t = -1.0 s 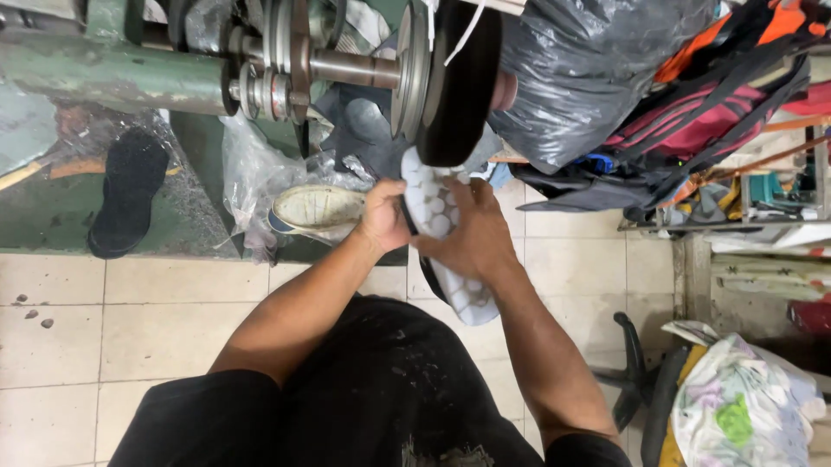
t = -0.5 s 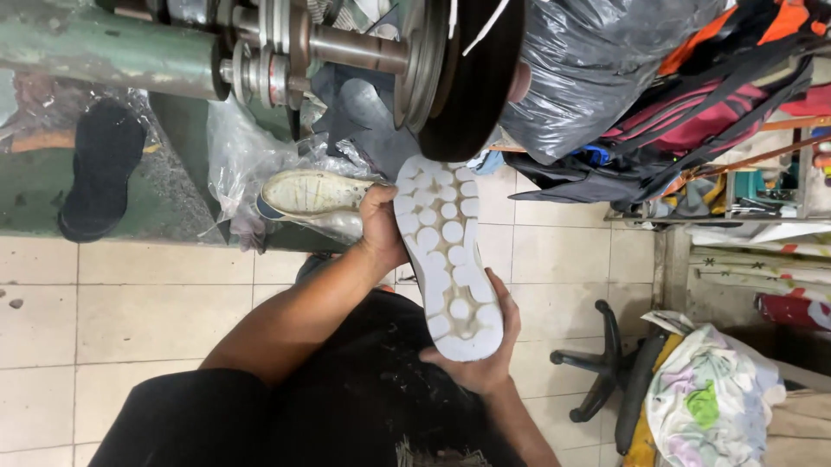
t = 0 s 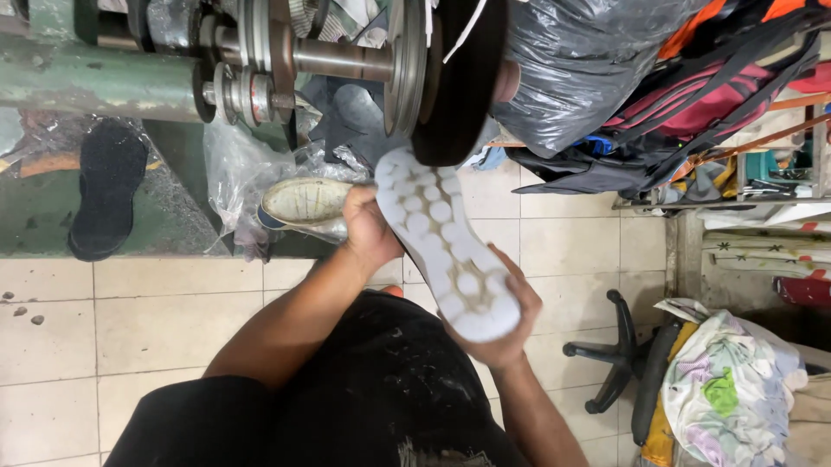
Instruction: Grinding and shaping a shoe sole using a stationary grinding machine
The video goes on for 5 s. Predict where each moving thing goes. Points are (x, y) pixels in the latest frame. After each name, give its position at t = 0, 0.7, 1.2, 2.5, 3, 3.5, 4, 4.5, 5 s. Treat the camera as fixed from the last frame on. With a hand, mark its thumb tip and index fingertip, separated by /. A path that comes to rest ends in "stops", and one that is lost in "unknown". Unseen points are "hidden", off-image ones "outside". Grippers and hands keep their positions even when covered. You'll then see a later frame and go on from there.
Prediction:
black sneaker with white sole: (444, 244) (428, 200) (478, 229) (409, 189) (416, 227) (403, 200) (425, 248) (439, 192) (414, 262)
left hand: (386, 189)/(414, 169) (378, 144)/(409, 144) (421, 165)/(455, 172) (322, 157)/(370, 149) (379, 277)/(380, 218) (400, 249)/(379, 206) (419, 315)/(401, 253) (434, 226)/(415, 187) (401, 340)/(383, 276)
right hand: (429, 309)/(508, 271) (423, 248)/(490, 209) (456, 282)/(541, 265) (430, 244)/(482, 187) (467, 191)/(447, 152) (438, 165)/(417, 134) (465, 197)/(443, 163) (455, 156)/(431, 117) (457, 207)/(433, 168)

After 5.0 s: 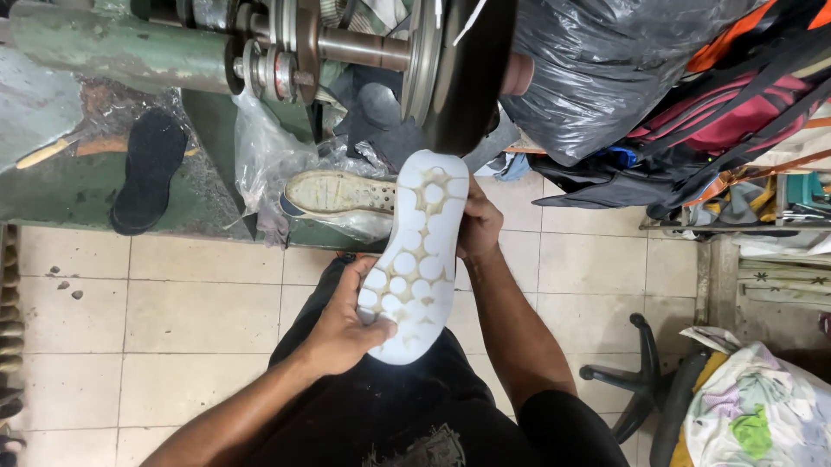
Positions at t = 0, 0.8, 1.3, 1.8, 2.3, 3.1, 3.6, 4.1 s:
black sneaker with white sole: (418, 254) (414, 219) (434, 235) (447, 180) (456, 212) (451, 253) (469, 263) (470, 269)
left hand: (399, 327)/(386, 264) (411, 262)/(388, 216) (416, 297)/(400, 237) (416, 204)/(418, 159) (371, 179)/(394, 154) (397, 193)/(422, 168) (416, 210)/(449, 169) (421, 212)/(448, 172)
right hand: (465, 204)/(444, 166) (453, 175)/(432, 146) (479, 185)/(461, 157) (498, 164)/(486, 130) (468, 278)/(533, 232) (435, 306)/(503, 289) (452, 319)/(485, 333) (443, 329)/(498, 322)

